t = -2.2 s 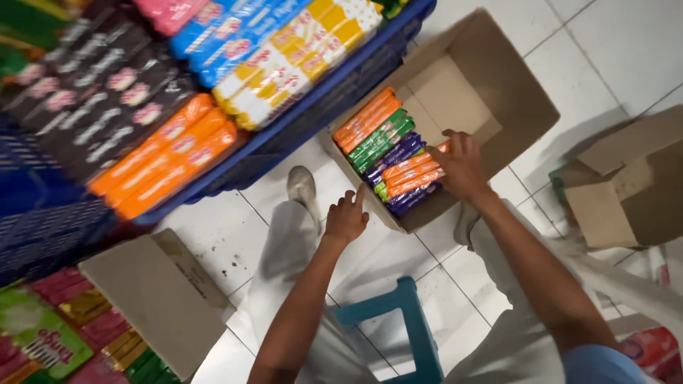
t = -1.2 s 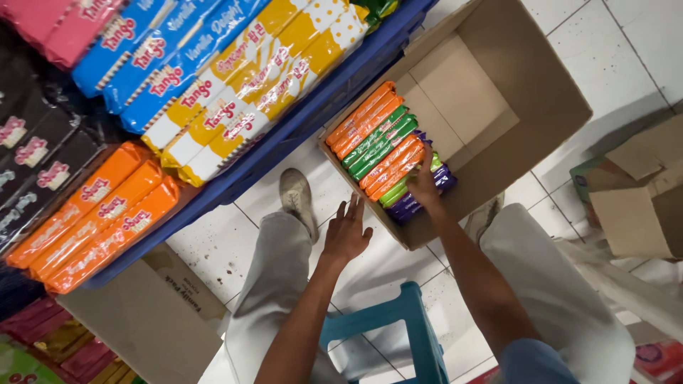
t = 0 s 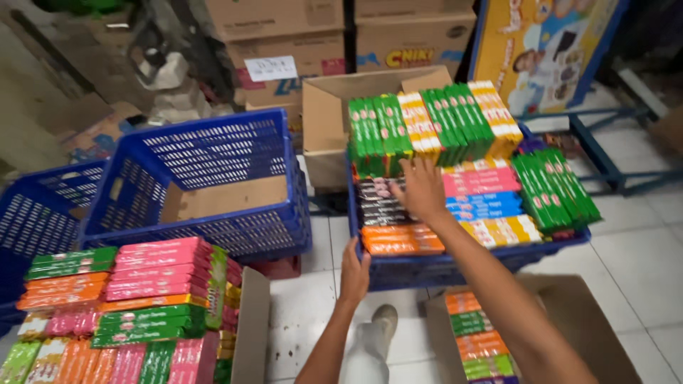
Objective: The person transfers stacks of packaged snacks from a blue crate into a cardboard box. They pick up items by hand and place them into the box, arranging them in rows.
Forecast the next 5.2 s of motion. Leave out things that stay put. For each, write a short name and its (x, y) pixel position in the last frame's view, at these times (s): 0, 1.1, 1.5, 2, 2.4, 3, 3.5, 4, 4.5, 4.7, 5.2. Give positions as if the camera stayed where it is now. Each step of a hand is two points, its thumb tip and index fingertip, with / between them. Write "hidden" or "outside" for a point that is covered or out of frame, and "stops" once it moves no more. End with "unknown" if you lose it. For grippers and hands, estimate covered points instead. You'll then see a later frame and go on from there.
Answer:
stack of green wafer packs: (365, 133) (362, 146) (388, 191) (480, 250) (534, 357) (498, 362) (490, 367) (491, 374) stops
left hand: (367, 254)/(356, 238) (370, 256)/(358, 238) (371, 257)/(359, 239) (399, 303)/(391, 282) (466, 351)/(458, 348) (466, 376)/(460, 353) (463, 375)/(459, 352) (452, 336)/(448, 318) (383, 253)/(362, 238) (382, 249)/(367, 231) (383, 251)/(366, 232)
right hand: (393, 184)/(401, 161) (370, 175)/(383, 156) (401, 225)/(417, 187) (486, 287)/(503, 246) outside/(545, 354) (510, 380)/(512, 347) (500, 382)/(516, 358) (529, 347)/(534, 336) (435, 199)/(444, 186) (388, 179)/(416, 149) (383, 155)/(412, 143)

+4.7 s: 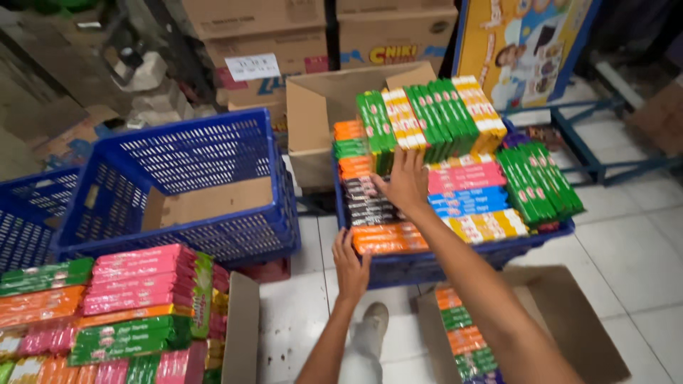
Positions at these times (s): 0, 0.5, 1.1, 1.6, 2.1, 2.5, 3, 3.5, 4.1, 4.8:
stack of green wafer packs: (376, 126) (375, 124) (399, 184) (409, 202) (534, 336) outside outside outside outside outside
left hand: (367, 248)/(352, 231) (369, 250)/(351, 232) (370, 252)/(353, 233) (388, 277)/(357, 256) (438, 362)/(440, 341) (448, 383)/(453, 356) outside/(450, 364) outside/(450, 365) (465, 367)/(459, 350) (418, 291)/(431, 263)
right hand: (371, 178)/(397, 148) (365, 155)/(394, 142) (405, 217)/(430, 189) (422, 240)/(434, 198) (556, 372)/(547, 327) outside/(509, 379) outside/(495, 383) outside (526, 354)/(524, 343) (480, 254)/(477, 218)

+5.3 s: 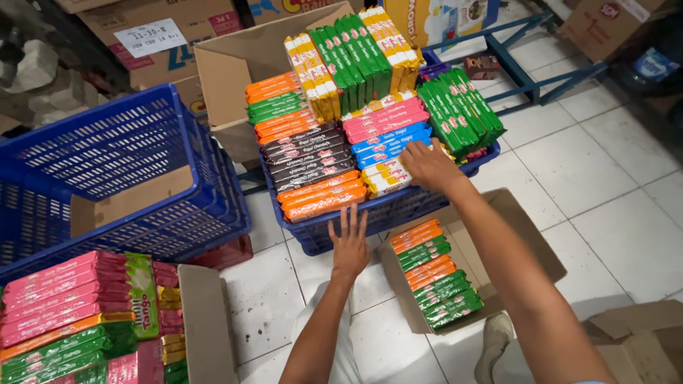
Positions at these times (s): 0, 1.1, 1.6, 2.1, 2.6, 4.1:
stack of yellow-white wafer packs: (397, 173) (488, 232) (493, 241) (468, 223) (433, 253) (433, 253)
open cardboard box: (470, 261) (470, 261) (470, 261) (470, 261) (470, 261) (404, 302)
left hand: (362, 245)/(366, 211) (401, 272)/(400, 251) (423, 296)/(413, 281) (422, 296)/(413, 276) (406, 292)/(402, 280) outside/(345, 370)
right hand: (416, 183)/(407, 160) (499, 254)/(501, 222) (492, 256)/(489, 236) (466, 235)/(464, 217) (475, 270)/(480, 262) (426, 376)/(417, 362)

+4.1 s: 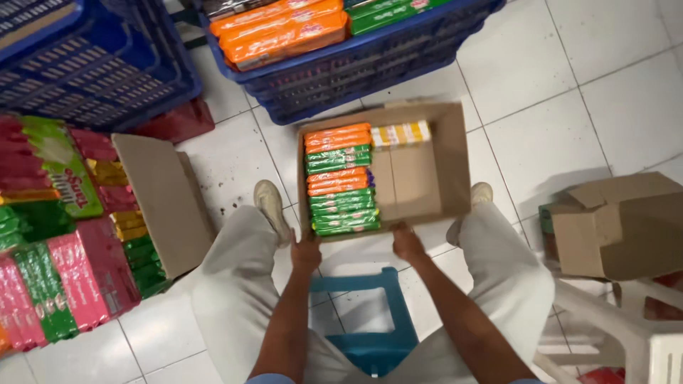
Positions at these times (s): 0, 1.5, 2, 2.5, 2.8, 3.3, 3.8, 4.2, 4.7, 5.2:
stack of yellow-white wafer packs: (400, 133) (400, 133) (400, 133) (391, 148) stops
open cardboard box: (382, 173) (373, 178) (373, 170) (374, 164) (376, 164) (376, 158) (376, 153) (346, 170) stops
left hand: (317, 250)/(320, 236) (329, 237)/(304, 228) (308, 236)/(302, 240) (308, 202)/(277, 183) (311, 205)/(278, 184) (312, 205)/(279, 183) (313, 206)/(280, 184) (311, 192)/(282, 179) (264, 108)/(220, 77) (264, 103)/(226, 70)
right hand: (397, 239)/(390, 228) (404, 185)/(407, 175) (400, 164)/(420, 151) (398, 165)/(418, 150) (393, 158)/(396, 159) (392, 148)/(400, 157) (385, 156)/(396, 162) (394, 170)/(393, 169) (341, 32)/(345, 10) outside

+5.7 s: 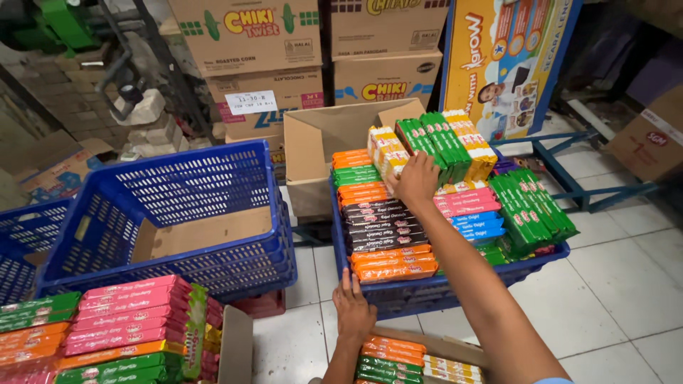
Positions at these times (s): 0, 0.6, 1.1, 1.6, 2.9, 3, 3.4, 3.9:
stack of yellow-white wafer packs: (390, 155) (398, 185) (504, 344) outside outside outside outside outside
stack of blue wafer packs: (477, 226) (477, 226) (477, 226) (477, 226) (477, 226) (477, 226) (477, 226) (465, 240)
left hand: (370, 304)/(354, 274) (371, 307)/(353, 276) (377, 363)/(361, 327) outside outside outside (403, 359)/(405, 337) (411, 341)/(406, 294)
right hand: (388, 175)/(416, 159) (391, 193)/(413, 183) (527, 383)/(537, 337) outside outside outside (492, 342)/(488, 331) (464, 261)/(459, 229)

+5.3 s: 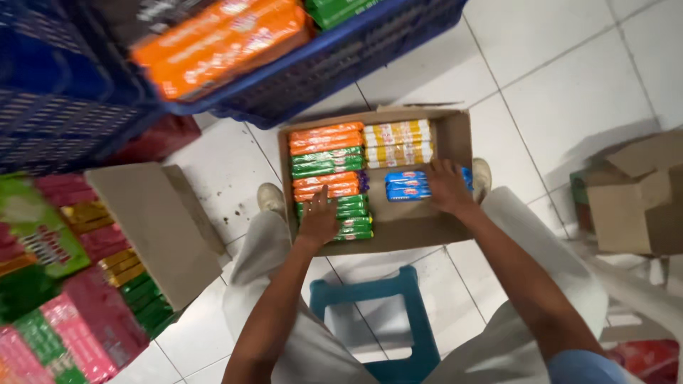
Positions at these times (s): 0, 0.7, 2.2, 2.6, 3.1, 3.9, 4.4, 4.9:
stack of blue wafer packs: (425, 183) (396, 178) stops
stack of green wafer packs: outside outside outside outside outside (466, 213) (400, 200) (403, 195)
left hand: (336, 223)/(335, 200) (345, 233)/(341, 211) (378, 94)/(391, 37) (383, 97)/(377, 7) (382, 86)/(375, 2) (359, 219)/(356, 192) (353, 239)/(342, 213) (357, 238)/(341, 211)
right hand: (432, 202)/(425, 171) (397, 193)/(422, 168) outside outside outside (474, 229)/(484, 191) (426, 213)/(417, 196) (419, 200)/(442, 187)

